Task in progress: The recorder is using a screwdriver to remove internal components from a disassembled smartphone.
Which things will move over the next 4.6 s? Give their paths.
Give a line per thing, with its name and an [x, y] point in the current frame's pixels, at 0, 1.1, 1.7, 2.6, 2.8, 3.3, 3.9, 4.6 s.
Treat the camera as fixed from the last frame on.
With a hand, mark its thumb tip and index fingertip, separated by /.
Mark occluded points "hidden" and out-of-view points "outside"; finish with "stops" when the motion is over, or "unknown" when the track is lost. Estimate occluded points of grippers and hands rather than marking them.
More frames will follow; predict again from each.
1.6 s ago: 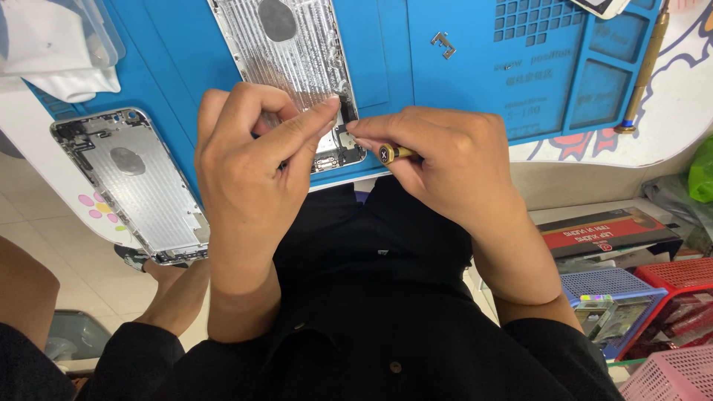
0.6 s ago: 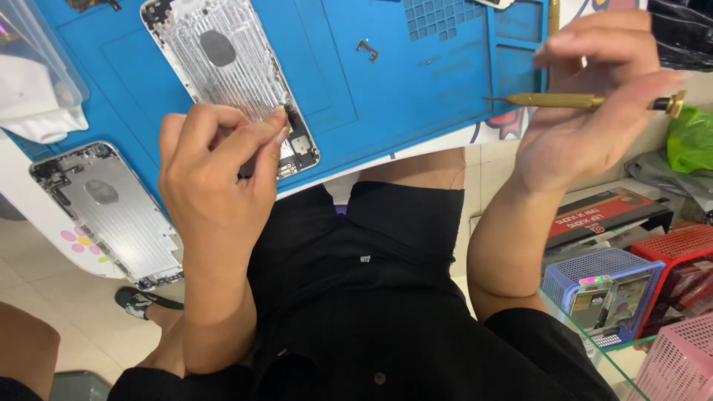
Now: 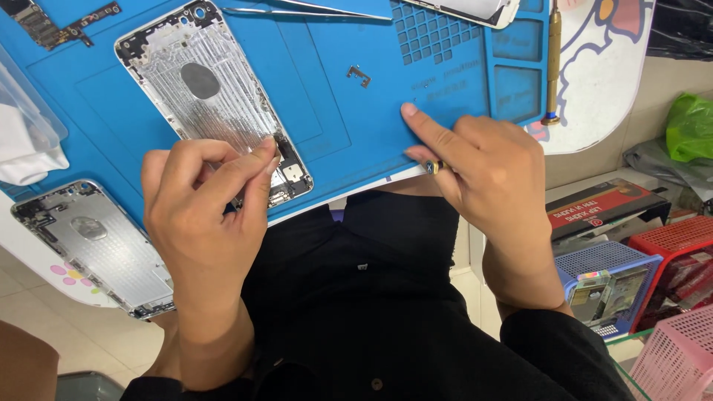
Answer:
gold precision screwdriver: [437, 166] [518, 110] [515, 100] [520, 99] [514, 96] [470, 141] [344, 166] [337, 162]
left hand: [275, 155]/[267, 149] [273, 162]/[265, 157] [273, 156]/[264, 154] [271, 158]/[263, 160] [267, 162]/[259, 156] [264, 171]/[257, 172] [270, 184]/[251, 175] [273, 182]/[255, 173]
right hand: [410, 147]/[411, 110] [532, 136]/[510, 76] [489, 83]/[479, 91] [495, 82]/[489, 82] [488, 79]/[485, 82] [452, 131]/[441, 129] [312, 166]/[313, 157] [307, 161]/[311, 152]

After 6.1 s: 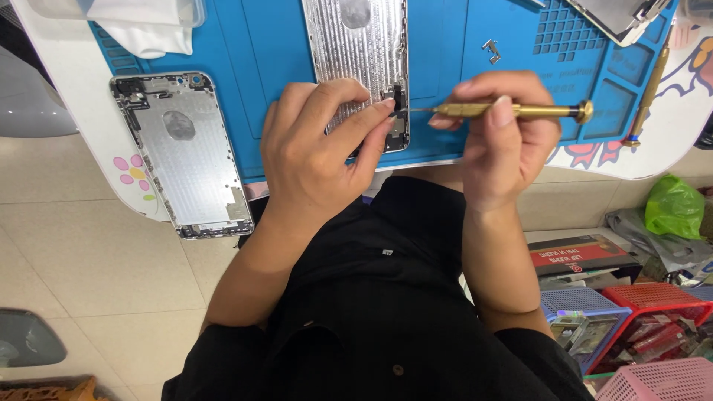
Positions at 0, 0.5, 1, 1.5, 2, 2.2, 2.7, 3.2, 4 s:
gold precision screwdriver: [501, 110] [501, 96] [495, 92] [489, 86] [490, 87] [489, 87] [488, 90] [484, 89] [481, 132]
left hand: [385, 125]/[387, 107] [392, 118]/[391, 95] [394, 111]/[390, 84] [398, 108]/[388, 81] [394, 104]/[386, 78] [390, 106]/[387, 78] [390, 107]/[389, 77] [390, 107]/[388, 80] [393, 127]/[391, 106]
right hand: [502, 101]/[475, 90] [455, 79]/[462, 74] [444, 79]/[457, 83] [437, 80]/[459, 81] [436, 83]/[463, 80] [435, 80]/[461, 80] [433, 81]/[457, 77] [429, 79]/[453, 76] [428, 126]/[434, 117]

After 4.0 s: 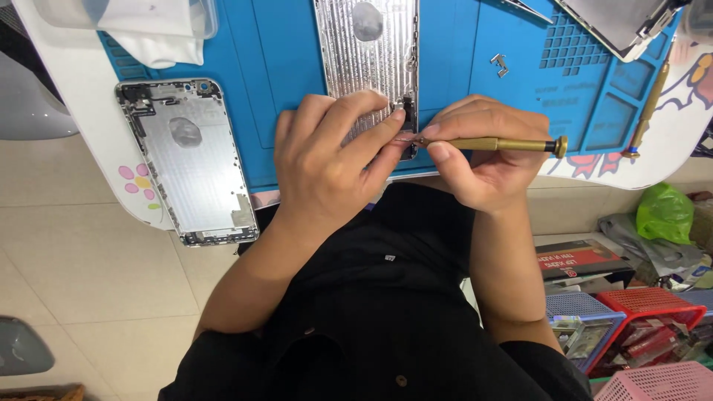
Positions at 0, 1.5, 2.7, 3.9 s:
gold precision screwdriver: [486, 144] [478, 122] [480, 130] [481, 128]
right hand: [435, 136]/[441, 128] [425, 122]/[440, 119] stops

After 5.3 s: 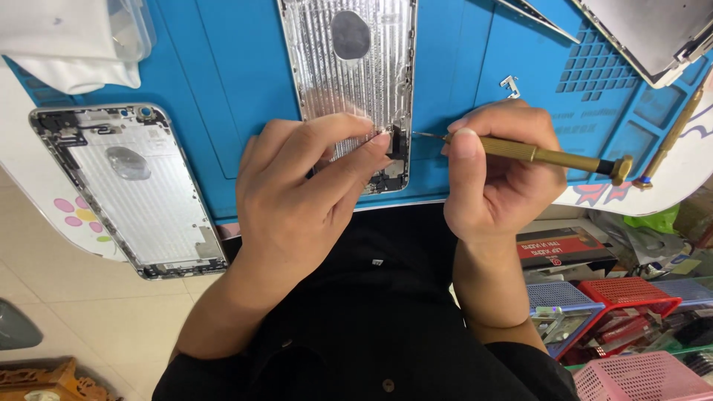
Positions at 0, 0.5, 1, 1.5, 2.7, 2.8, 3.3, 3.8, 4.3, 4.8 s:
gold precision screwdriver: [521, 151] [506, 158] [512, 155] [504, 158] [546, 153] [543, 155] [511, 164] [504, 164] stops
left hand: [385, 162]/[387, 143] [385, 157]/[389, 141] [388, 153]/[387, 133] [390, 153]/[390, 133] [392, 152]/[392, 133] [391, 149]/[390, 136] stops
right hand: [466, 128]/[477, 126] [452, 133]/[461, 136] [454, 131]/[463, 134] [448, 131]/[460, 131] [477, 132]/[495, 131] [477, 134]/[494, 132] [443, 140]/[467, 133] [433, 137]/[456, 135] stops

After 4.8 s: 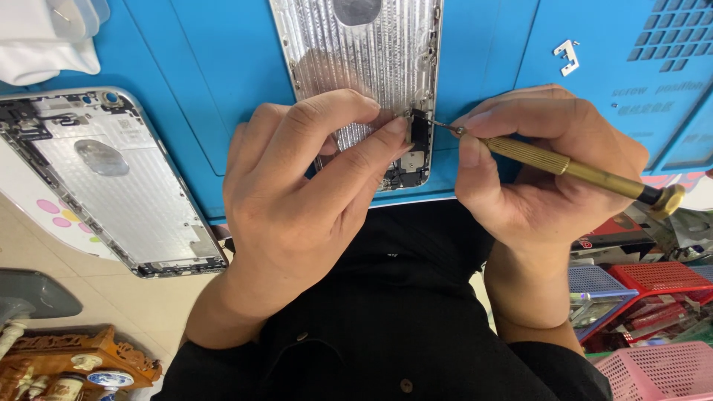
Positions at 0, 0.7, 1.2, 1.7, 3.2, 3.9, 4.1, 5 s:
gold precision screwdriver: [554, 163] [576, 158] [596, 137] [541, 123] [534, 133] [527, 136] [519, 134] [597, 122]
left hand: [403, 142]/[403, 121] [399, 155]/[404, 140] [395, 171]/[391, 153] [380, 164]/[385, 144] [387, 160]/[390, 143] [386, 154]/[385, 140] [389, 151]/[388, 137] [392, 170]/[404, 145]
right hand: [464, 130]/[491, 129] [492, 127]/[510, 133] [495, 102]/[494, 121] [457, 101]/[466, 114] [450, 104]/[464, 115] [442, 104]/[462, 113] [431, 104]/[460, 114] [495, 110]/[494, 123]

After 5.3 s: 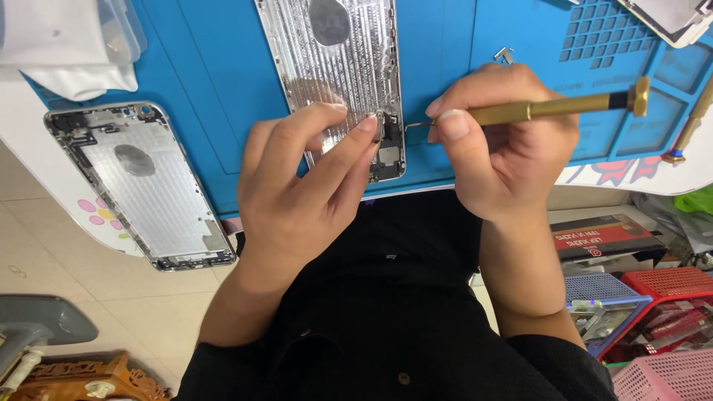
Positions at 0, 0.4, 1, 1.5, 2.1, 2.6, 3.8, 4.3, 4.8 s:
gold precision screwdriver: [522, 110] [530, 142] [471, 169] [460, 171] [457, 176] [455, 180] [445, 196] [447, 188] [443, 185]
left hand: [372, 148]/[375, 121] [377, 142]/[366, 116] [378, 136]/[367, 110] [378, 131]/[365, 106] [373, 139]/[362, 122] [371, 155]/[366, 141] [370, 185]/[370, 164] [367, 181]/[378, 168] [370, 173]/[378, 162]
right hand: [452, 103]/[456, 106] [471, 131]/[462, 111] [417, 156]/[435, 155] [421, 140]/[426, 148] [424, 157]/[428, 164] [418, 165]/[422, 168] [429, 188]/[408, 185] [431, 187]/[411, 185] [430, 178]/[407, 178]

